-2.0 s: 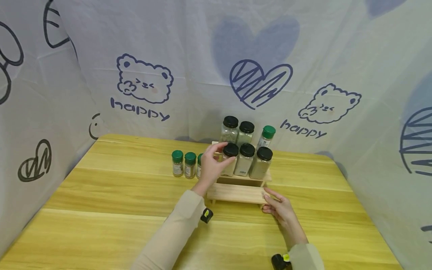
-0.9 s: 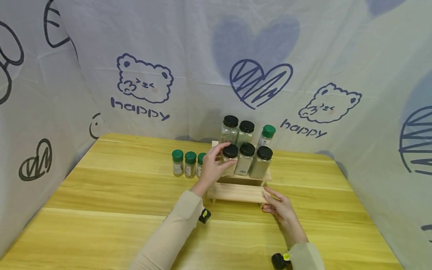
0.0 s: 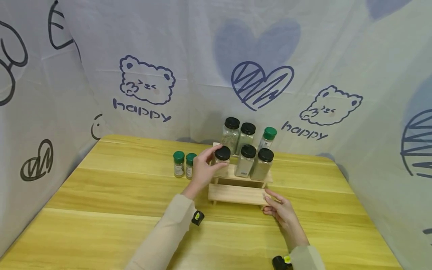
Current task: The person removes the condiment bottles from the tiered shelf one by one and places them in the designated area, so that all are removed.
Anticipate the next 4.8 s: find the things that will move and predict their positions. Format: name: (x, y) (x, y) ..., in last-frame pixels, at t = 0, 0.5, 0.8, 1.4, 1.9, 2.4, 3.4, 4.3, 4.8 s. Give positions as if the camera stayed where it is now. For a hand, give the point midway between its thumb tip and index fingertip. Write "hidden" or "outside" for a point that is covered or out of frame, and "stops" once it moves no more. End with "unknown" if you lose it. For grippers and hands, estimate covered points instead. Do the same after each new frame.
black-capped spice jar with beige powder: (221, 161) (214, 162) (210, 162) (204, 164) (202, 168) (201, 172) (203, 177) stops
left hand: (224, 153) (216, 154) (213, 153) (205, 155) (203, 159) (202, 163) (204, 168) (204, 169) (203, 165)

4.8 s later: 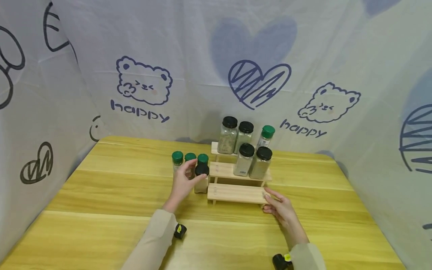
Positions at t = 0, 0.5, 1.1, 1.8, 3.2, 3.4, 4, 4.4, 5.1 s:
left hand: (201, 165) (203, 162) (214, 159) (228, 156) (244, 150) stops

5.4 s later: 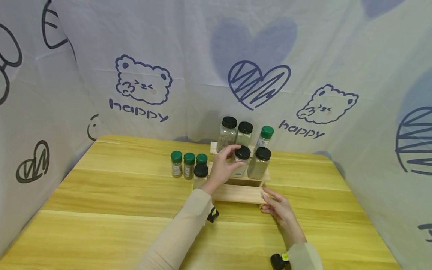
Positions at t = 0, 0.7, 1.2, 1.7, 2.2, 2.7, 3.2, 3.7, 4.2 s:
black-capped spice jar with white powder: (240, 161) (236, 160) (234, 161) (230, 162) (225, 165) (218, 168) (209, 172) (199, 176) (190, 179)
left hand: (241, 154) (236, 153) (234, 154) (230, 154) (226, 155) (218, 158) (208, 163) (198, 166) (188, 168)

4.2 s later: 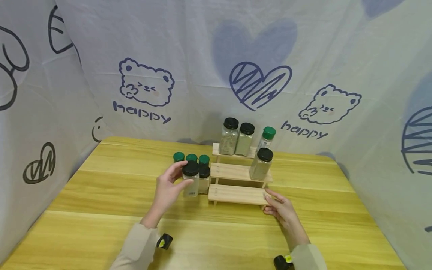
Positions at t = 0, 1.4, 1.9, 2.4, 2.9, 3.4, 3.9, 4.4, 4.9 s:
left hand: (190, 169) (189, 170) (186, 166) (185, 161) (191, 157) (212, 156) (236, 160) (250, 157) (257, 156)

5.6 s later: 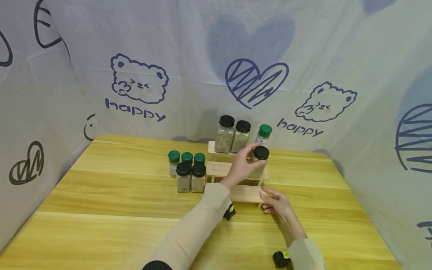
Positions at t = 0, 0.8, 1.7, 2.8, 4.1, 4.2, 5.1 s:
black-capped spice jar with brown powder: (257, 163) (253, 164) (242, 172) (223, 180) (186, 183) (182, 183) (166, 180)
left hand: (259, 152) (256, 153) (244, 160) (225, 169) (186, 170) (183, 170) (167, 168)

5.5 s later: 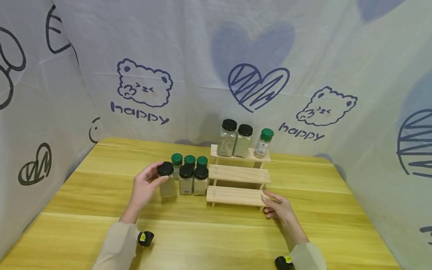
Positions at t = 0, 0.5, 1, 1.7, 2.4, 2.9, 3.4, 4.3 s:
left hand: (167, 168) (170, 166) (172, 167) (173, 168) (171, 165) (172, 156) (185, 155) (215, 157)

